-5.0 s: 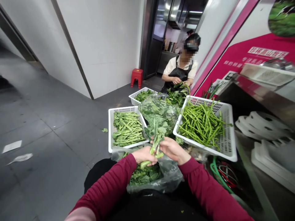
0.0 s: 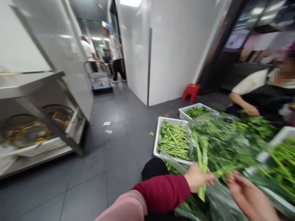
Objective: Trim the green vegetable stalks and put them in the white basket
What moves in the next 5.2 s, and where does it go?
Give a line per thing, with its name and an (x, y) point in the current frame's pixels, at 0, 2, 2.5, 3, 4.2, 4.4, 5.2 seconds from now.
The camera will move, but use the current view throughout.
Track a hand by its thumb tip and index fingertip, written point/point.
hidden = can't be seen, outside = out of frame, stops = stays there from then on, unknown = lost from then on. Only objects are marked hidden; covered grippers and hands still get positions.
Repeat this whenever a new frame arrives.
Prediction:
bunch of green stalks: (202, 167) (213, 163) (177, 120) hidden hidden hidden hidden
leafy green stalk: (228, 169) (222, 160) hidden hidden hidden hidden hidden
leafy green stalk: hidden hidden hidden hidden (202, 190) (216, 202) (226, 191)
clear plastic bag of greens: (214, 203) (214, 203) (214, 203) (196, 170) (211, 188) stops
left hand: (217, 178)/(210, 173) (224, 170)/(221, 174) (182, 118)/(182, 119) (199, 140)/(199, 141) (209, 206)/(206, 206) (221, 204)/(219, 204) (229, 212)/(215, 177)
right hand: (228, 173)/(231, 171) (214, 174)/(214, 179) unknown

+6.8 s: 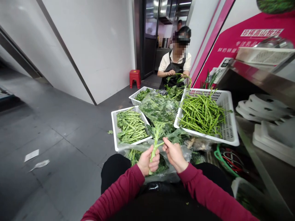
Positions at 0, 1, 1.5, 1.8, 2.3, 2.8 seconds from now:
leafy green stalk: (155, 145) (146, 142) (159, 146) (159, 147) (157, 142) (158, 150)
left hand: (154, 146)/(157, 154) (144, 138)/(148, 144) (157, 145)/(160, 154) (159, 150)/(161, 157) (157, 152)/(155, 147) (161, 153)/(162, 157)
right hand: (164, 138)/(165, 141) (168, 133)/(168, 132) (163, 135)/(163, 140) (162, 139)/(164, 139) (162, 140)/(163, 139) (165, 137)/(166, 139)

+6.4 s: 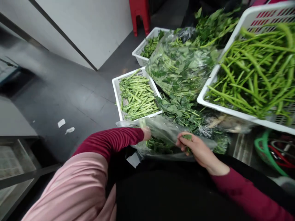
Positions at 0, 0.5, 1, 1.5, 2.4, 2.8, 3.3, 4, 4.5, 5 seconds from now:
leafy green stalk: (144, 129) (171, 154) (173, 158) (154, 142) (155, 140) (143, 131) (133, 136) hidden hidden hidden
leafy green stalk: hidden (162, 149) (165, 150) (145, 135) (143, 137) (135, 129) (126, 131) (108, 97) (178, 139) (152, 137)
clear plastic bag of greens: (166, 138) (161, 144) stops
left hand: (154, 128)/(153, 129) (172, 173)/(170, 153) (175, 177)/(170, 161) (152, 142)/(152, 141) (150, 143)/(153, 143) (141, 132)/(142, 133) (131, 127)/(132, 129) (118, 96)/(121, 99) (180, 152)/(181, 141) (155, 138)/(157, 134)
right hand: (179, 137)/(177, 137) (176, 173)/(177, 166) (184, 149)/(192, 158) (153, 170)/(153, 166) (169, 122)/(174, 128) (149, 148)/(151, 147) (176, 122)/(177, 122) (176, 120)/(177, 119) (188, 129)/(187, 134) unknown

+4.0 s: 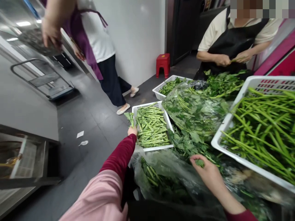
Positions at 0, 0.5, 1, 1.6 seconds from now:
leafy green stalk: (131, 123) (192, 184) (166, 173) (170, 218)
left hand: (140, 124)/(141, 126) (194, 201)/(195, 187) (169, 175)/(170, 171) (172, 202)/outside
right hand: (191, 161)/(192, 161) (202, 175)/(202, 181) unknown

